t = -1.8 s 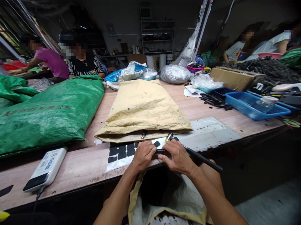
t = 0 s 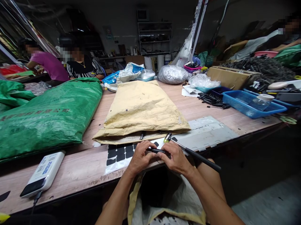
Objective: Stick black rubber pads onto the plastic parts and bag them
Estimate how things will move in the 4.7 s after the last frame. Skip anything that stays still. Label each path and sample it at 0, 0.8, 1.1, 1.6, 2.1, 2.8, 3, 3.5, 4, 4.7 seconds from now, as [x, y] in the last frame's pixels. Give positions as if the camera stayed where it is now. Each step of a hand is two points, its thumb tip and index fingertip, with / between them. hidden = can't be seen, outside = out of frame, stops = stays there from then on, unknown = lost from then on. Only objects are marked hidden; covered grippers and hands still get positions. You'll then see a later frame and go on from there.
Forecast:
small mallet with yellow face and black handle: [193, 153] [193, 153] [193, 153] [192, 153] [192, 153] [192, 153] [192, 153] [193, 153] [187, 157] [183, 159]
black plastic part: [156, 151] [156, 151] [156, 151] [155, 151] [172, 184] hidden hidden hidden hidden hidden
black plastic part: [142, 136] [142, 136] [142, 136] [142, 136] [142, 136] [142, 136] [141, 134] [153, 146] stops
left hand: [155, 153]/[156, 150] [158, 153]/[158, 151] [157, 153]/[157, 151] [157, 153]/[157, 151] [171, 187]/[171, 184] [155, 150]/[156, 152] [144, 134]/[141, 135] [153, 148]/[153, 145] [154, 149]/[154, 146] [154, 149]/[153, 147]
right hand: [159, 153]/[163, 156] [159, 152]/[162, 157] [158, 152]/[161, 158] [174, 143]/[175, 142] [174, 143]/[174, 143] [174, 144]/[175, 143] [174, 143]/[175, 142] [174, 143]/[175, 142] [171, 145]/[167, 142] [166, 144]/[162, 140]

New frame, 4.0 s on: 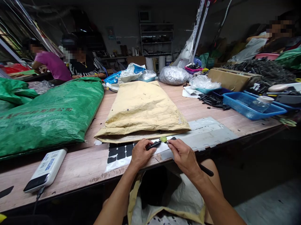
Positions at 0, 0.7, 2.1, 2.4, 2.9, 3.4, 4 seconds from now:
small mallet with yellow face and black handle: [187, 156] [183, 157] [193, 150] stops
left hand: [154, 148]/[154, 145] [154, 148]/[154, 146] [153, 146]/[154, 152] [154, 147]/[155, 150] [157, 152]/[157, 149] [165, 198]/[167, 192] [154, 133]/[156, 130]
right hand: [171, 144]/[167, 141] [167, 144]/[163, 139] [158, 149]/[162, 152] [161, 149]/[163, 146] [177, 143]/[178, 140] stops

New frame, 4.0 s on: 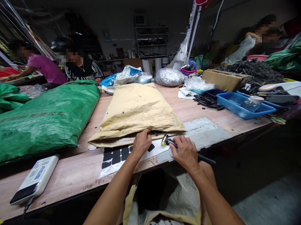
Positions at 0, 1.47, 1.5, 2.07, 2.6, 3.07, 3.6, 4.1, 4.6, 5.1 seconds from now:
small mallet with yellow face and black handle: [189, 152] [181, 159] [180, 159] [179, 159] [188, 155] [192, 150] stops
black plastic part: [151, 133] [149, 148] [149, 148] [150, 147] [149, 147] [152, 149] [153, 152] [153, 151] [151, 149] [157, 164]
left hand: [149, 136]/[151, 133] [151, 150]/[151, 147] [151, 150]/[151, 147] [150, 150]/[151, 147] [151, 150]/[151, 147] [150, 151]/[153, 148] [149, 154]/[153, 152] [152, 152]/[154, 151] [149, 145]/[150, 157] [155, 161]/[155, 177]
right hand: [172, 144]/[174, 142] [166, 147]/[163, 143] [165, 148]/[162, 143] [163, 147]/[159, 142] [172, 143]/[169, 138] [160, 153]/[157, 146] [158, 153]/[158, 155] [162, 154]/[160, 147] [173, 141]/[173, 141] [172, 141]/[173, 140]

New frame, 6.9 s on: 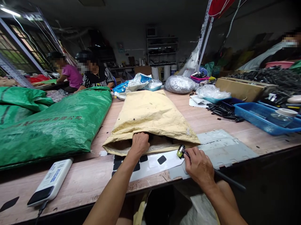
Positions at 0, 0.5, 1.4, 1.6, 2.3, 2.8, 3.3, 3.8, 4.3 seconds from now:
small mallet with yellow face and black handle: [211, 169] [209, 169] [193, 180] [191, 180] [211, 164] [206, 156] stops
black plastic part: hidden [160, 158] [159, 160] [157, 160] [160, 160] [161, 161] [162, 160] [161, 163] [180, 214]
left hand: [146, 142]/[146, 141] [163, 161]/[164, 155] [161, 163]/[161, 162] [161, 163]/[161, 162] [161, 162]/[162, 161] [161, 160]/[163, 163] [160, 160]/[162, 162] [162, 163]/[163, 163] [179, 221]/[180, 216]
right hand: [186, 154]/[186, 153] [186, 154]/[186, 153] [170, 162]/[165, 158] [168, 161]/[164, 159] [185, 153]/[182, 151] [166, 166]/[167, 160] [164, 161]/[168, 167] [179, 151]/[181, 150] [182, 150]/[182, 151]

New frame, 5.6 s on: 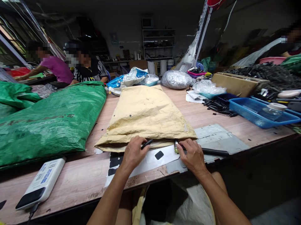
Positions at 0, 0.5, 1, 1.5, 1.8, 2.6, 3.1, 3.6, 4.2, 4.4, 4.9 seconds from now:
small mallet with yellow face and black handle: [203, 151] [203, 151] [192, 160] [194, 164] [207, 155] [204, 149] stops
black plastic part: [146, 144] [159, 155] [158, 156] [158, 156] [158, 155] [159, 156] [160, 156] [165, 163] hidden hidden hidden
left hand: [149, 146]/[148, 145] [159, 158]/[159, 154] [159, 158]/[161, 156] [159, 158]/[161, 155] [157, 158]/[159, 154] [162, 158]/[160, 155] [162, 158]/[163, 157] [166, 165]/[167, 169] [179, 217]/[179, 213] [168, 171]/[170, 176] [141, 129]/[141, 127]
right hand: [179, 145]/[180, 145] [186, 148]/[185, 145] [176, 156]/[170, 150] [176, 155]/[171, 150] [187, 149]/[184, 146] [166, 156]/[165, 156] [168, 156]/[168, 156] [185, 144]/[185, 146] stops

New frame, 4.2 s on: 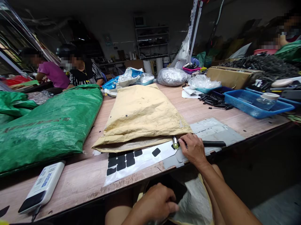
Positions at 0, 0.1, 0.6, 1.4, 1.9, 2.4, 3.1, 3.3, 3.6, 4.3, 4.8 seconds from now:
small mallet with yellow face and black handle: [200, 143] [200, 143] [200, 143] [200, 143] [200, 143] [189, 159] [198, 156] [199, 146] stops
black plastic part: hidden hidden hidden [155, 152] [155, 153] [155, 152] [155, 151] [154, 150] [155, 150] [155, 151] [160, 160]
left hand: [177, 209]/[178, 206] [164, 167]/[167, 171] [138, 128]/[138, 126] [154, 155]/[154, 151] [156, 155]/[156, 152] [157, 155]/[156, 152] [156, 153]/[156, 151] [155, 151]/[156, 152] [154, 150]/[156, 155] [153, 150]/[154, 156] [160, 164]/[161, 163]
right hand: [180, 140]/[181, 142] [180, 139]/[182, 141] [180, 140]/[182, 142] [180, 140]/[181, 141] [181, 142]/[179, 140] [167, 150]/[162, 147] [174, 145]/[171, 142] [180, 144]/[176, 142] [166, 147]/[164, 142] [159, 148]/[161, 149] [174, 132]/[176, 130]

